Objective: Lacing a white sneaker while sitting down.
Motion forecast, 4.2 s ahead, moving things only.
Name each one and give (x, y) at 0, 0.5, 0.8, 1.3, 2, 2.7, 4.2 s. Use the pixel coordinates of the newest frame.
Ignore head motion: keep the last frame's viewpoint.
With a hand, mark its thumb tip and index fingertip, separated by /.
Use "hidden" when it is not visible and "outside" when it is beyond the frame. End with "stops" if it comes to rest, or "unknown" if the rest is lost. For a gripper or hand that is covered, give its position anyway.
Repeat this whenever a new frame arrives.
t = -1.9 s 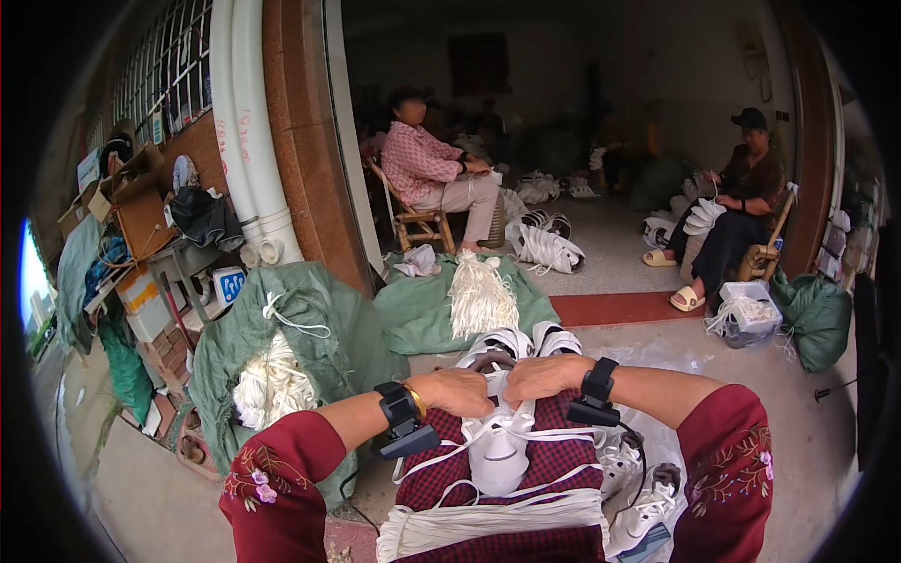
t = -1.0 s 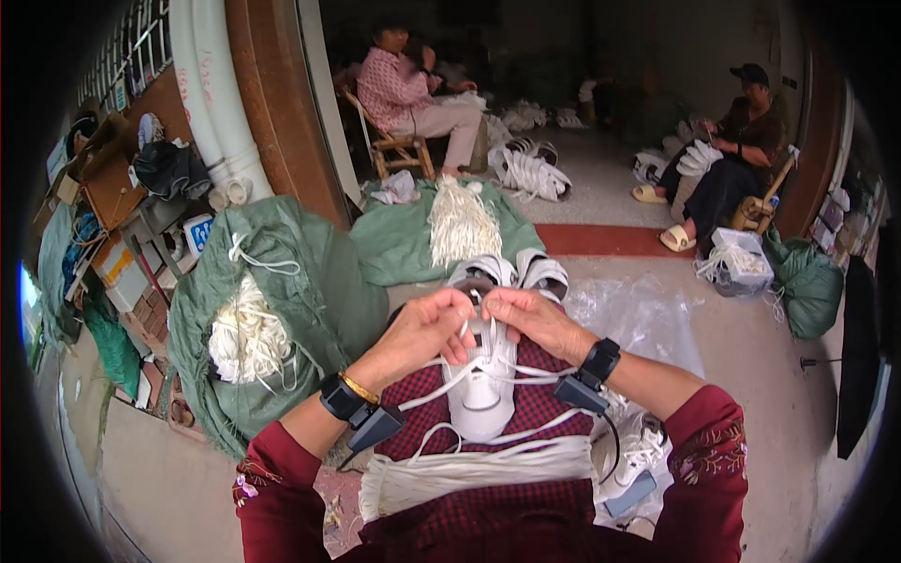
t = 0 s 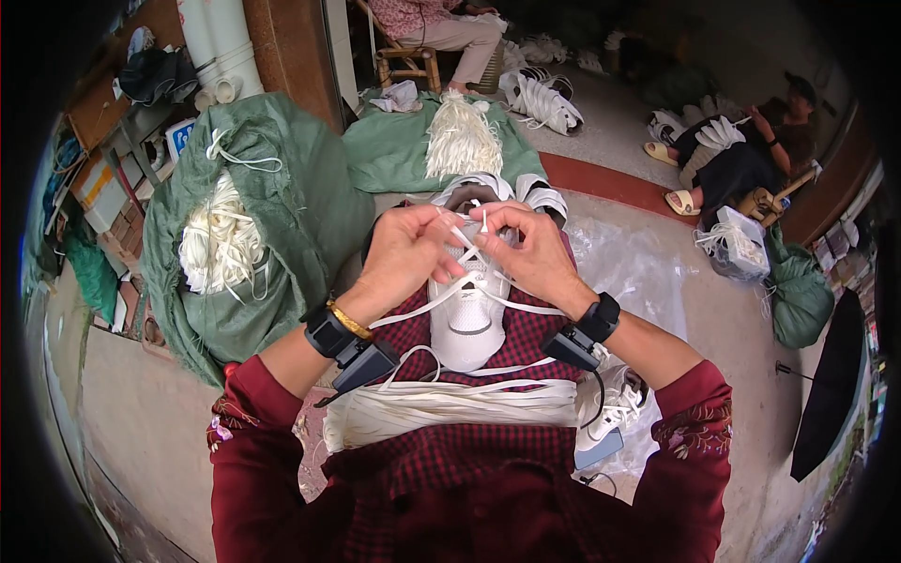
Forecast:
white sneaker with brown collar: (469, 296) (475, 284) (475, 284) (473, 285) (477, 284) (484, 282) (464, 288)
left hand: (439, 217)/(453, 228) (176, 221)/(180, 218) (379, 261)/(376, 234) (445, 279)/(439, 268) (429, 282)/(429, 260) (442, 278)/(427, 276) (443, 274)/(434, 269)
right hand: (480, 245)/(488, 240) (708, 219)/(711, 224) (566, 261)/(562, 235) (501, 279)/(499, 268) (503, 288)/(493, 278) (493, 273)/(519, 277) (503, 274)/(497, 268)

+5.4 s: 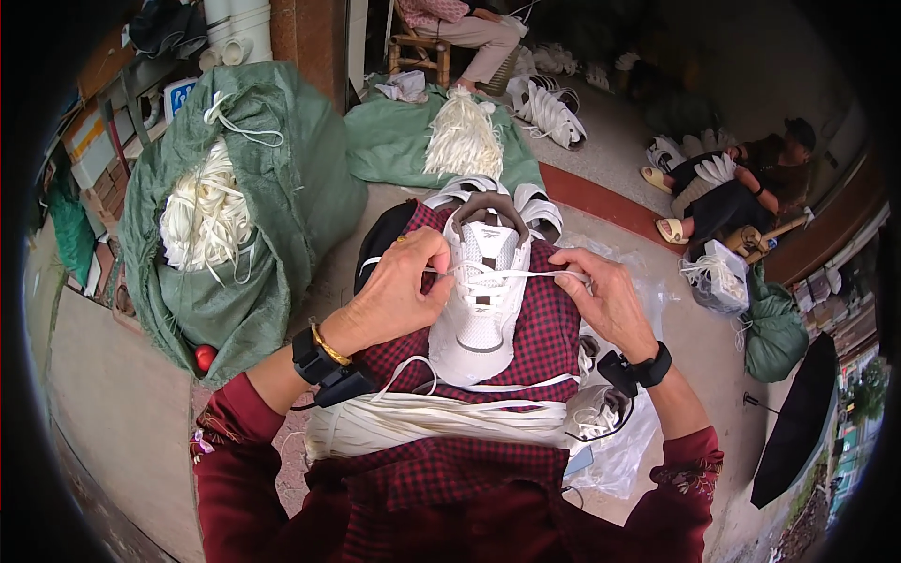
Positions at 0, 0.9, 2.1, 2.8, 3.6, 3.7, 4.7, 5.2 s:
flat white shoelace: (486, 276) (475, 284) (490, 272) (479, 279) (478, 285) (479, 285) (475, 277) (453, 272)
left hand: (446, 281)/(446, 266) (465, 301)/(458, 267) (471, 281)/(460, 267) (435, 269)/(433, 266) (459, 282)/(445, 262) (459, 281)/(446, 262) (266, 246)/(277, 233) unknown
right hand: (563, 275)/(562, 262) (499, 307)/(505, 299) (554, 252)/(563, 257) (521, 292)/(511, 264) (505, 293)/(501, 281) (505, 292)/(501, 280) (624, 279)/(620, 270) (750, 309)/(751, 303)

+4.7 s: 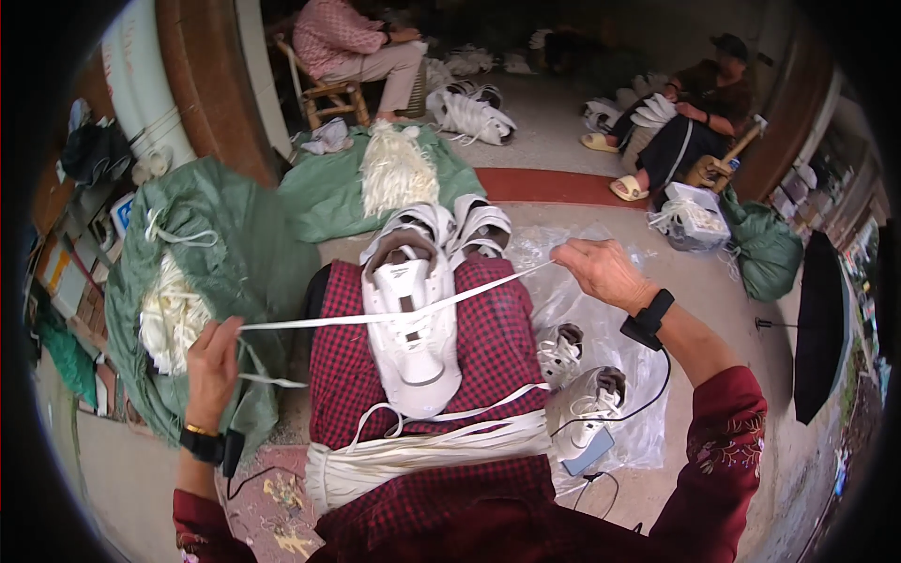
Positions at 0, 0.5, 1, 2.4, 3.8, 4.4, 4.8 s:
right hand: (568, 264)/(559, 257) (720, 245)/(720, 238) (650, 264)/(648, 256) (449, 298)/(453, 297) (428, 294)/(436, 286) (350, 182)/(354, 184) (417, 251)/(418, 252)

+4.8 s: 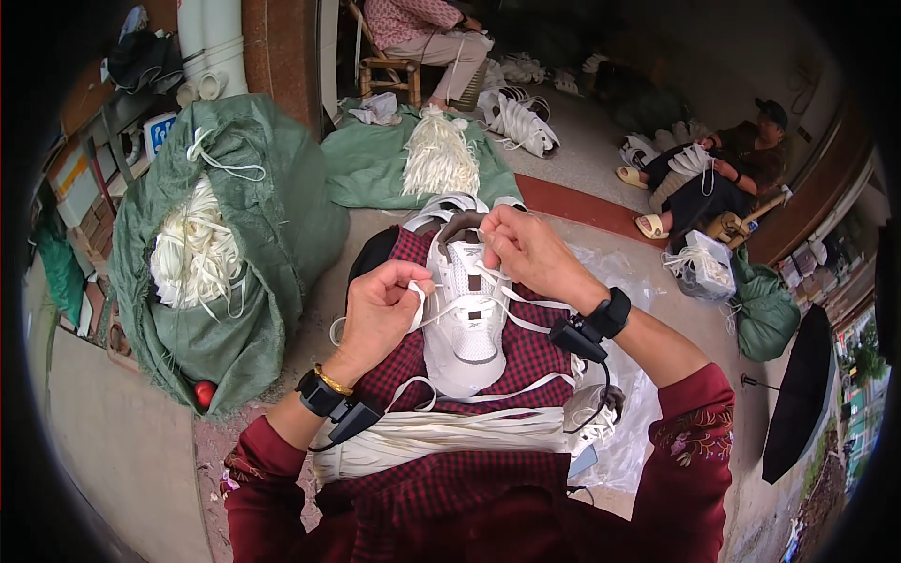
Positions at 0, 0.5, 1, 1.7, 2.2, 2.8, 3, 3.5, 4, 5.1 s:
flat white shoelace: (470, 298) (473, 297) (447, 300) (449, 300) (452, 299) (492, 282) (493, 296) (490, 294) (469, 295) (465, 306)
left hand: (424, 287)/(429, 278) (430, 295)/(435, 279) (427, 283)/(433, 270) (437, 291)/(455, 273) (451, 286)/(459, 267) (495, 241)/(498, 235) (491, 237)/(503, 245) (366, 213)/(394, 216) (431, 239)/(437, 253) (455, 289)/(465, 246)
right hand: (490, 235)/(488, 237) (515, 232)/(501, 233) (463, 268)/(452, 254) (467, 277)/(456, 258) (504, 246)/(498, 238) (556, 205)/(551, 191) (558, 216)/(541, 194) (571, 231)/(555, 226) (498, 270)/(497, 263) (481, 296)/(485, 296)

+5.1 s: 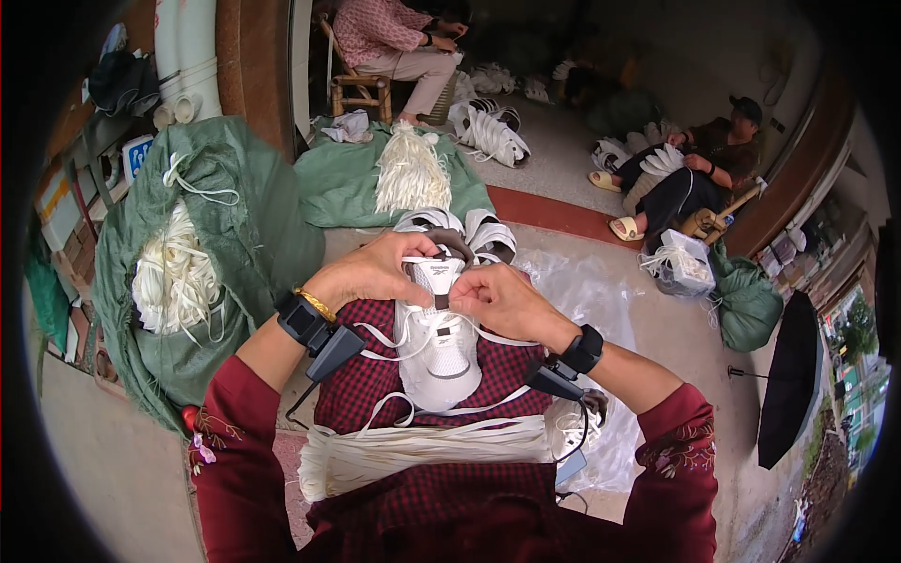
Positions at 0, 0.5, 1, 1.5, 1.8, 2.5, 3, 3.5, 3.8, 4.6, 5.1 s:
white sneaker with brown collar: (438, 327) (437, 328) (438, 330) (439, 329) (445, 329) (441, 329) (449, 345) (438, 326) stops
flat white shoelace: (438, 321) (428, 319) (428, 324) (431, 320) (429, 314) (413, 304) (423, 299) (426, 308) (432, 312) (435, 314) (442, 314)
left hand: (427, 305)/(435, 262) (430, 302)/(426, 265) (424, 305)/(426, 295) (423, 303)/(425, 295) (404, 293)/(406, 290) (320, 249)/(330, 243) (416, 296)/(412, 228) (406, 293)/(403, 291) (414, 301)/(413, 296) (421, 301)/(420, 295) (425, 303)/(423, 295)
right hand: (452, 311)/(457, 310) (453, 308)/(461, 289) (460, 303)/(460, 290) (456, 299)/(455, 286) (465, 292)/(459, 275) (442, 268)/(429, 264) (435, 294)/(410, 283) (433, 261)/(434, 241) (419, 271)/(434, 266) (421, 265)/(442, 270) (430, 268)/(447, 270)

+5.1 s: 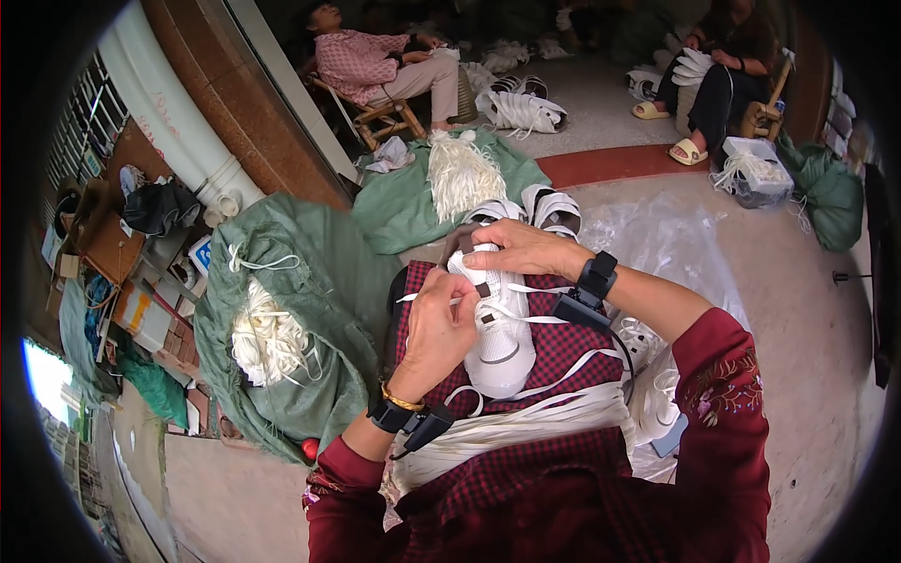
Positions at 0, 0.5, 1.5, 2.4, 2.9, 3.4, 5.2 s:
flat white shoelace: (490, 304) (487, 310) (535, 274) (493, 299) stops
left hand: (471, 298)/(467, 291) (476, 299)/(477, 234) (480, 275)/(485, 246) (476, 323)/(444, 316) (470, 310)/(454, 290) (467, 301)/(466, 297) (452, 289)/(438, 288)
right hand: (464, 265)/(489, 261) (504, 271)/(495, 251) (644, 193)/(640, 188) (515, 257)/(544, 264) (547, 246)/(559, 239) (515, 285)/(509, 263) (504, 256)/(520, 266)

